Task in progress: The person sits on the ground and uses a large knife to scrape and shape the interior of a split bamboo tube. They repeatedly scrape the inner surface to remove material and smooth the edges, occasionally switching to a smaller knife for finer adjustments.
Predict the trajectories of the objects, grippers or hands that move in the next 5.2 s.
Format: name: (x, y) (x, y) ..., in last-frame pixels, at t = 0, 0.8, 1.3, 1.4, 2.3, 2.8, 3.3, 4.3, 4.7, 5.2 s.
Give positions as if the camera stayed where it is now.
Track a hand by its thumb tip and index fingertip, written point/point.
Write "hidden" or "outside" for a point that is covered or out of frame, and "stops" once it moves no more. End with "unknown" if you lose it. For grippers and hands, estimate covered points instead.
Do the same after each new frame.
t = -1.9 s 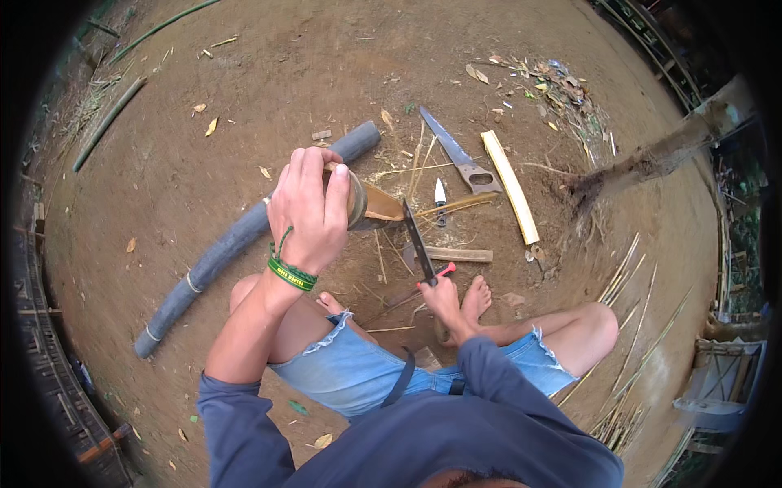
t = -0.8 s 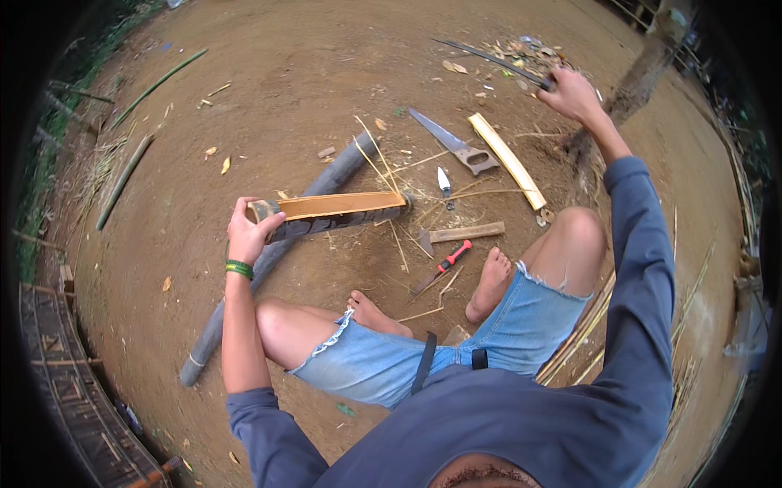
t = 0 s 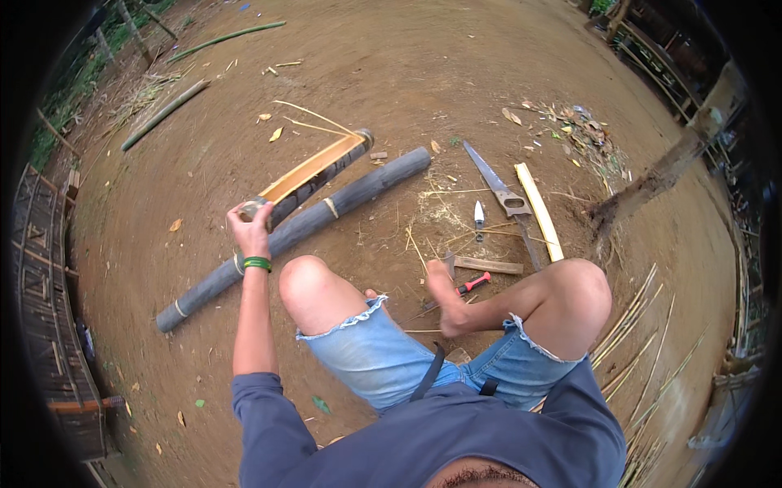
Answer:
hollowed split bamboo tube: (310, 176) (339, 207) (349, 226) (348, 228) (360, 256) (352, 262) (346, 257) (345, 250) (339, 254) (331, 259)
large black knife with wooden handle: (532, 248) (468, 241) (459, 199) (457, 190) (454, 204) (418, 248) (405, 238) (412, 190) (399, 201) (406, 182)
left hand: (273, 202)/(251, 202) (360, 256)/(342, 255) (372, 279)/(339, 284) (359, 285)/(325, 289) (392, 317)/(364, 324) (376, 319)/(346, 321) (371, 326)/(333, 322) (364, 325)/(326, 316) unknown
right hand: (529, 287)/(534, 288) (469, 263)/(480, 256) (474, 250)/(478, 249) (477, 243)/(478, 243) (498, 204)/(495, 191) (449, 238)/(447, 229) (429, 216)/(427, 211) (428, 195)/(428, 187) (420, 191)/(420, 185) (423, 182)/(424, 176)

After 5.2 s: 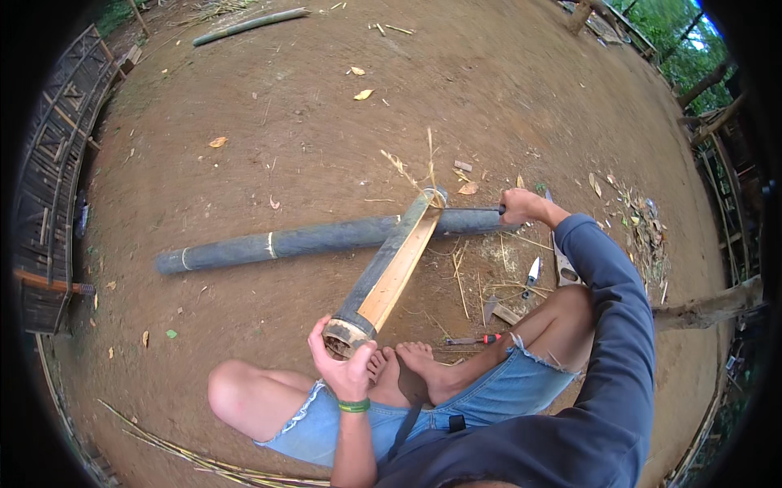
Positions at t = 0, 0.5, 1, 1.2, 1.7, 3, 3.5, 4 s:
hollowed split bamboo tube: (390, 268) (392, 263) (396, 245) (393, 250) (405, 245) (387, 250) stops
large black knife with wooden handle: (485, 210) (493, 244) (469, 276) (459, 284) (441, 282) (455, 245) (448, 254) (448, 273)
left hand: (367, 344)/(331, 321) (364, 321)/(333, 308) (382, 301)/(357, 299) (380, 307)/(357, 305) (416, 320)/(382, 316) (360, 301)/(329, 295) (369, 301)/(334, 293) (369, 301)/(335, 293)
right hand: (504, 219)/(505, 212) (506, 265)/(511, 266) (470, 298)/(469, 307) (462, 305)/(464, 315) (417, 302)/(425, 302) (458, 246)/(459, 257) (451, 258)/(457, 274) (451, 280)/(458, 297)

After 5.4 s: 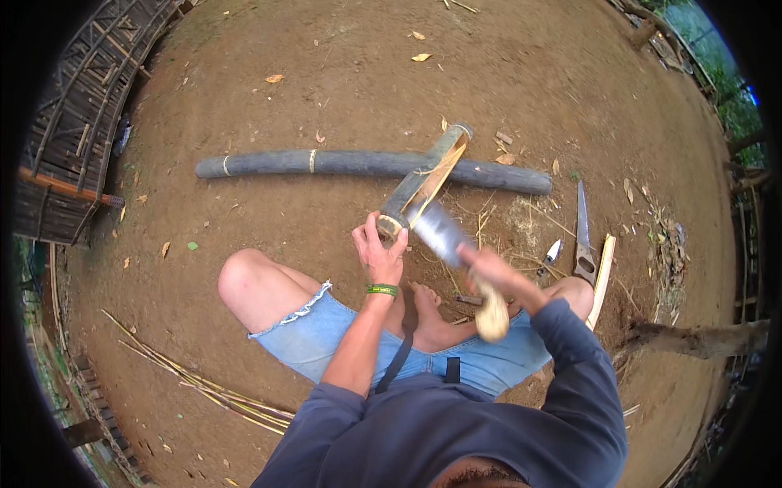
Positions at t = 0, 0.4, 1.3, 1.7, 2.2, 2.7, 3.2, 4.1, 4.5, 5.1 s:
hollowed split bamboo tube: (424, 181) (419, 180) (414, 183) (375, 189) (422, 212) (451, 198) (464, 206) (463, 227) stops
large black knife with wooden handle: (455, 249) (456, 259) (447, 234) (469, 236) (466, 248) (451, 212) (489, 214) (455, 249) (459, 255) (484, 232)
left hand: (403, 232)/(372, 215) (393, 229)/(365, 217) (385, 224)/(367, 225) (280, 204)/(285, 205) (368, 191)/(352, 186) (417, 187)/(404, 175) (439, 203)/(431, 184) (430, 232)/(412, 214) (434, 233)/(417, 217) (438, 233)/(425, 218)
right hand: (458, 252)/(460, 276) (460, 269)/(465, 276) (457, 267)/(461, 256) (467, 278)/(471, 271) (460, 290)/(470, 256) (438, 262)/(445, 250) (462, 271)/(469, 268) (453, 293)/(461, 287) (460, 298)/(465, 290) (468, 292)/(474, 289)

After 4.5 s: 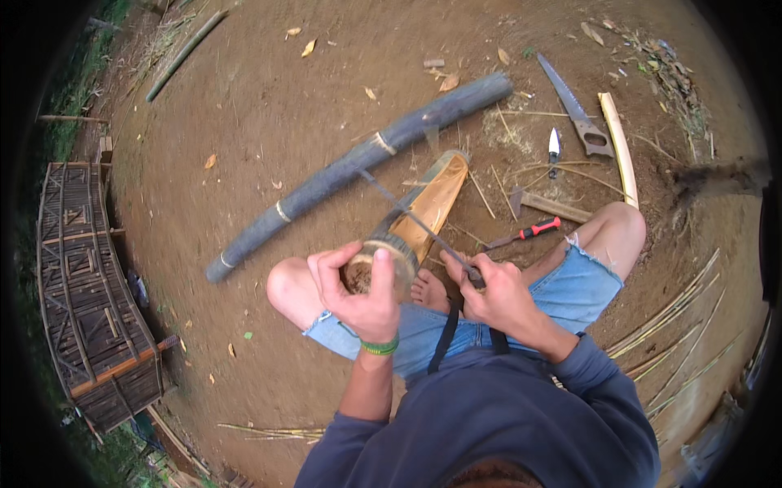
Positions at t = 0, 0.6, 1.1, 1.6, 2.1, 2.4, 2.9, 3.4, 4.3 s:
hollowed split bamboo tube: (413, 226) (413, 228) (420, 224) (416, 224) (435, 223) (444, 218) (427, 208) (429, 206) (415, 197)
large black knife with wooden handle: (437, 240) (440, 212) (431, 243) (416, 249) (431, 237) (452, 225) (452, 219) (470, 198) (483, 183)
left hand: (386, 253)/(359, 251) (389, 252)/(366, 248) (394, 255)/(369, 250) (390, 260)/(364, 258) (420, 251)/(394, 246) (435, 248)/(402, 240) (397, 243)/(367, 237) (401, 243)/(368, 235) (357, 218)/(346, 220)
right hand: (460, 284)/(464, 269) (455, 289)/(464, 277) (450, 294)/(452, 279) (444, 294)/(454, 281) (470, 272)/(483, 262) (470, 278)/(482, 256) (467, 264)/(478, 254) (485, 237)/(493, 231) (481, 203)/(492, 213)

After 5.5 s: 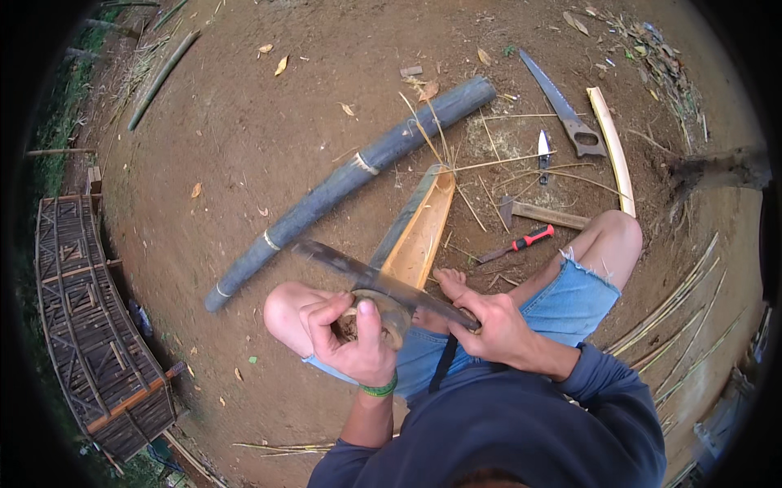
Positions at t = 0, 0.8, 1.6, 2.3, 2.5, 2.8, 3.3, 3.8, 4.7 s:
hollowed split bamboo tube: (404, 248) (399, 247) (398, 242) (390, 239) (385, 237) (376, 233) (384, 230) (366, 209) (380, 164)
large black knife with wooden handle: (409, 296) (440, 253) (471, 215) (467, 190) (474, 194) (477, 202) (475, 204) (504, 204) (499, 207)
left hand: (367, 301)/(348, 301) (356, 301)/(340, 299) (337, 285)/(331, 286) (329, 272)/(322, 275) (321, 256)/(313, 262) (306, 236)/(299, 244) (313, 230)/(305, 238) (304, 182)/(292, 191) (371, 88)/(348, 99)
right hand: (445, 304)/(460, 290) (464, 285)/(467, 274) (477, 238)/(485, 232) (481, 219)/(487, 211) (475, 220)/(482, 219) (472, 221)/(480, 226) (482, 230)/(491, 224) (507, 224)/(521, 220) (501, 224)/(504, 238)

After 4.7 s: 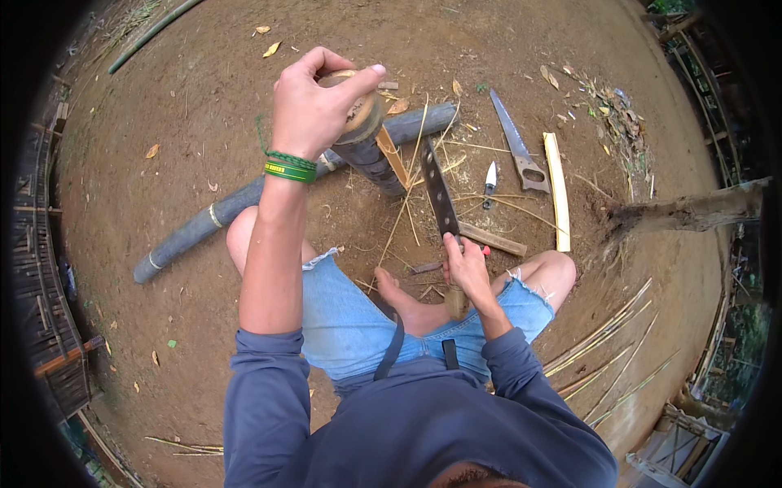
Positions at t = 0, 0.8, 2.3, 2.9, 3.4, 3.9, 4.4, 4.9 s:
hollowed split bamboo tube: (364, 140) (381, 150) (403, 148) (357, 163) (332, 247) (341, 244) (335, 243) (342, 250)
large black knife with wooden handle: (446, 220) (426, 227) (424, 231) (445, 229) (420, 229) (452, 243) (479, 177) (456, 176)
left hand: (380, 73)/(354, 78) (395, 90)/(362, 92) (417, 70)/(386, 74) (319, 107)/(303, 112) (277, 285)/(254, 264) (296, 287)/(271, 263) (276, 281)/(265, 269) (307, 301)/(281, 283)
right hand: (446, 235)/(446, 250) (426, 243)/(436, 256) (423, 242)/(426, 259) (440, 237)/(442, 254) (420, 246)/(421, 257) (459, 244)/(452, 257) (481, 200)/(495, 188) (450, 205)/(454, 208)

